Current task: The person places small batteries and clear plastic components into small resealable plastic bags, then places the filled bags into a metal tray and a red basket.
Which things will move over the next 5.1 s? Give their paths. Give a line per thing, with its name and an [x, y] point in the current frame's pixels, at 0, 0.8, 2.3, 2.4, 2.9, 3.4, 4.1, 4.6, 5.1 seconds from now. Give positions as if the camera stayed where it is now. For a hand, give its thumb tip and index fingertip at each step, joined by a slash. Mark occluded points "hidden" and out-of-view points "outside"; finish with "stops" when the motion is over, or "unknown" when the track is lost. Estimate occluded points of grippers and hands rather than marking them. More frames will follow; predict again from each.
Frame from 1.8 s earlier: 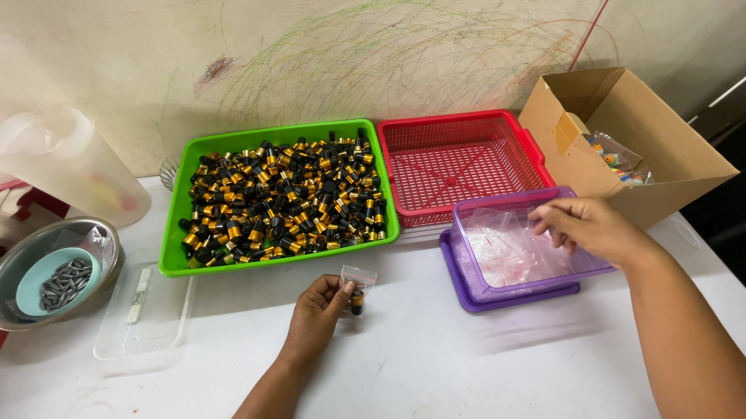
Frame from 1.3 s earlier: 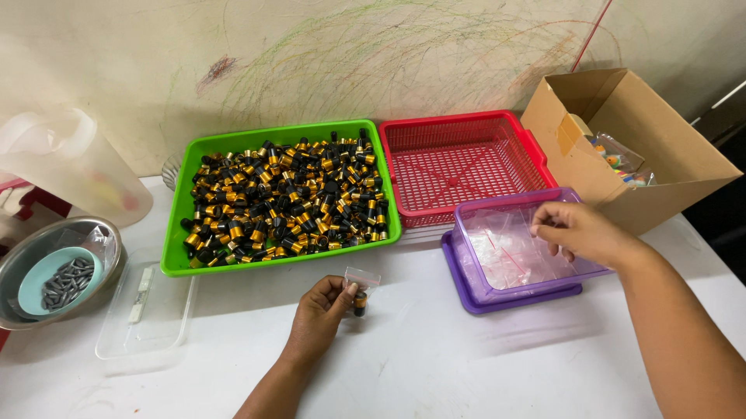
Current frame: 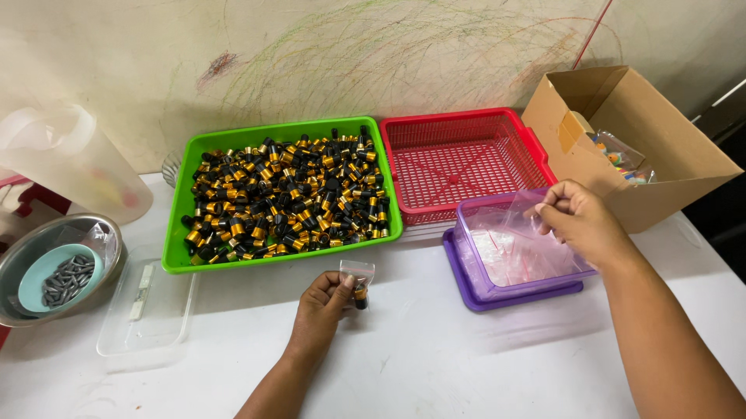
small zip bag with black and gold part: [358, 285] [362, 290] [360, 285] [359, 285] [363, 290] [368, 302] [378, 300] [425, 239] [418, 209]
empty clear zip bag: [525, 209] [508, 231] [510, 232] [510, 232] hidden hidden hidden hidden hidden
left hand: [351, 278]/[353, 286] [355, 284]/[359, 289] [353, 282]/[355, 287] [353, 282]/[354, 288] [358, 285]/[357, 287] [368, 295]/[366, 295] [379, 310]/[374, 299] [372, 317]/[374, 281] [381, 313]/[377, 288]
right hand: [542, 209]/[552, 207] [529, 240]/[523, 242] [518, 228]/[517, 232] [519, 228]/[517, 228] [524, 219]/[528, 213] [379, 292]/[375, 287] [390, 296]/[385, 294] [438, 233]/[426, 230] [436, 196]/[427, 196]

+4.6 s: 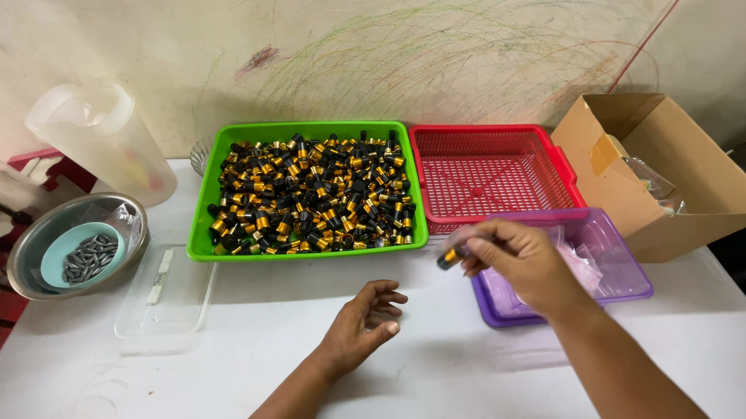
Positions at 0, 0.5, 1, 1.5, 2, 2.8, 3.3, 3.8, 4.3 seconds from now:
small zip bag with black and gold part: [457, 250] [452, 219] [390, 306] [391, 308] [396, 303] [388, 304] [392, 306] [391, 308] [441, 270]
left hand: [398, 324]/[397, 287] [405, 321]/[400, 294] [365, 305]/[393, 290] [408, 327]/[402, 302] [404, 319]/[396, 302] [391, 304]/[390, 296] [393, 305]/[385, 301] [383, 295]/[383, 300] [384, 297]/[390, 289]
right hand: [471, 245]/[459, 241] [473, 208]/[463, 207] [408, 287]/[399, 281] [393, 299]/[411, 315] [427, 278]/[414, 285] [401, 304]/[390, 302] [401, 305]/[403, 309] [408, 300]/[410, 310] [451, 270]/[439, 264]

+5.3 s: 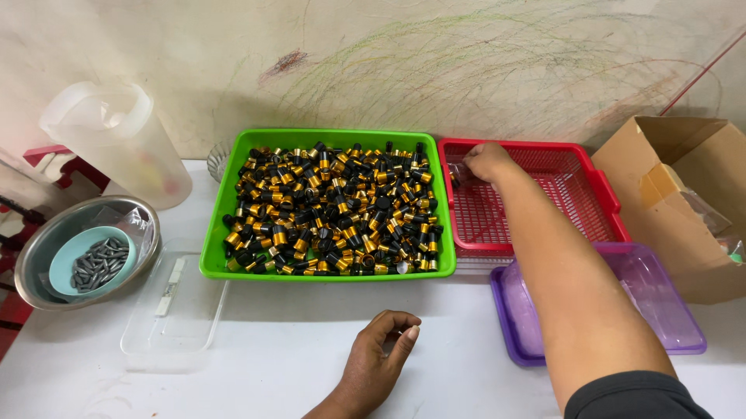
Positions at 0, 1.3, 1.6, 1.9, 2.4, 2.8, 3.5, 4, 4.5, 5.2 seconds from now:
empty clear zip bag: hidden hidden hidden hidden hidden hidden hidden hidden [585, 280] [602, 265]
right hand: [463, 160]/[463, 161] [467, 173]/[459, 177] [468, 173]/[462, 177] [472, 170]/[467, 173] [463, 212]/[477, 206] [422, 331]/[421, 327] [495, 319]/[495, 314] [558, 319]/[566, 275] [593, 286]/[593, 297] [611, 270]/[620, 285]

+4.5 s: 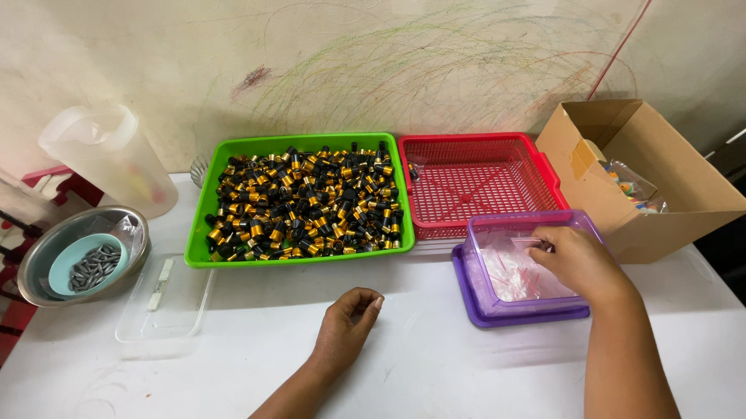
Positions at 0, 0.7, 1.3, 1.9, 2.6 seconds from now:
empty clear zip bag: [528, 246] [538, 230] [547, 211] [470, 231] [472, 231]
left hand: [380, 302]/[382, 306] [378, 301]/[381, 305] [301, 255]/[313, 257] [295, 247]/[291, 247] [301, 255]/[293, 248]
right hand: [534, 250]/[536, 260] [545, 233]/[554, 245] [537, 218]/[542, 222] [464, 240]/[456, 252] [468, 237]/[456, 247]

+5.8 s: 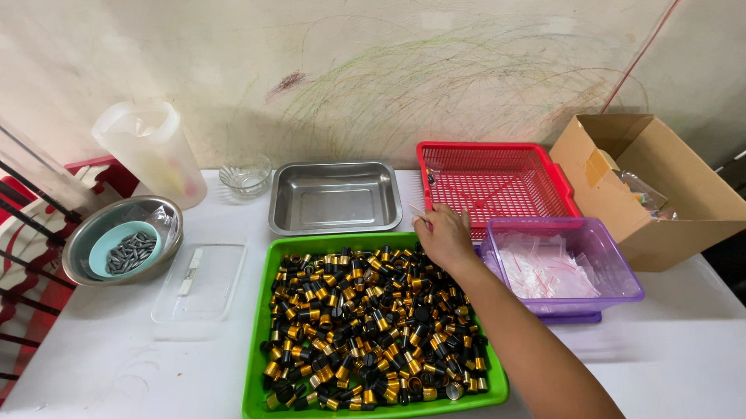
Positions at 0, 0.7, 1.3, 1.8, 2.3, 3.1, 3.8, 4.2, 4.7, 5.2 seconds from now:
green tray of black and gold parts: [373, 328] [373, 328] [373, 328] [369, 325] [369, 329] [389, 325] [396, 322] stops
red plastic basket: [494, 189] [467, 188] [482, 190] stops
translucent purple container of bags: [558, 267] [558, 267] [558, 267] [559, 266] [563, 278] [593, 303] stops
purple lid: [548, 310] [548, 310] [548, 310] [548, 310] [548, 318] [570, 348] stops
empty clear zip bag: [418, 214] [392, 217] [409, 214] [544, 277] [539, 290] [590, 279] [457, 266] [418, 287] [412, 308] [409, 309]
rectangular metal tray: [336, 198] [335, 198] [350, 194] stops
right hand: [416, 221]/[419, 222] [393, 226]/[395, 225] [410, 221]/[412, 223] [538, 273]/[553, 295] [537, 292]/[554, 313] [593, 288]/[587, 303] [452, 275]/[438, 277] [422, 295]/[406, 292] [427, 307]/[422, 302] [425, 308]/[417, 306]

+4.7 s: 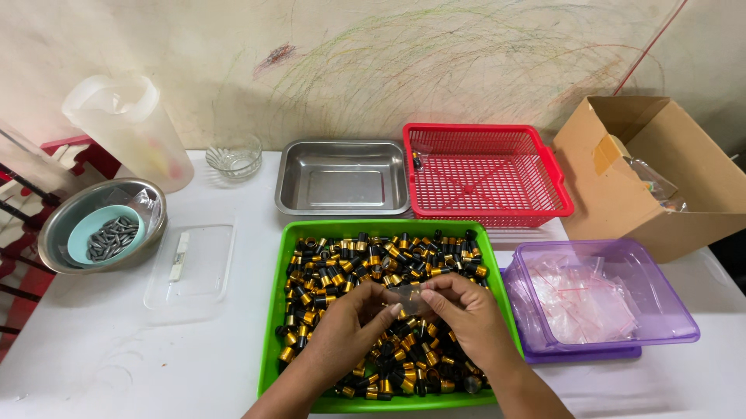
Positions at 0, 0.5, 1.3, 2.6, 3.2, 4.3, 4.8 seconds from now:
empty clear zip bag: [408, 298] [405, 299] [411, 324] [401, 312] [407, 313] [406, 322] [315, 274]
left hand: [399, 310]/[399, 310] [398, 306]/[396, 315] [429, 344]/[421, 299] [396, 306]/[399, 317] [388, 298]/[393, 297] [420, 336]/[410, 305] [338, 277]/[332, 253]
right hand: [424, 297]/[418, 291] [421, 298]/[414, 296] [416, 301]/[432, 327] [404, 325]/[405, 308] [421, 312]/[395, 319] [413, 325]/[390, 341] [513, 262]/[488, 268]

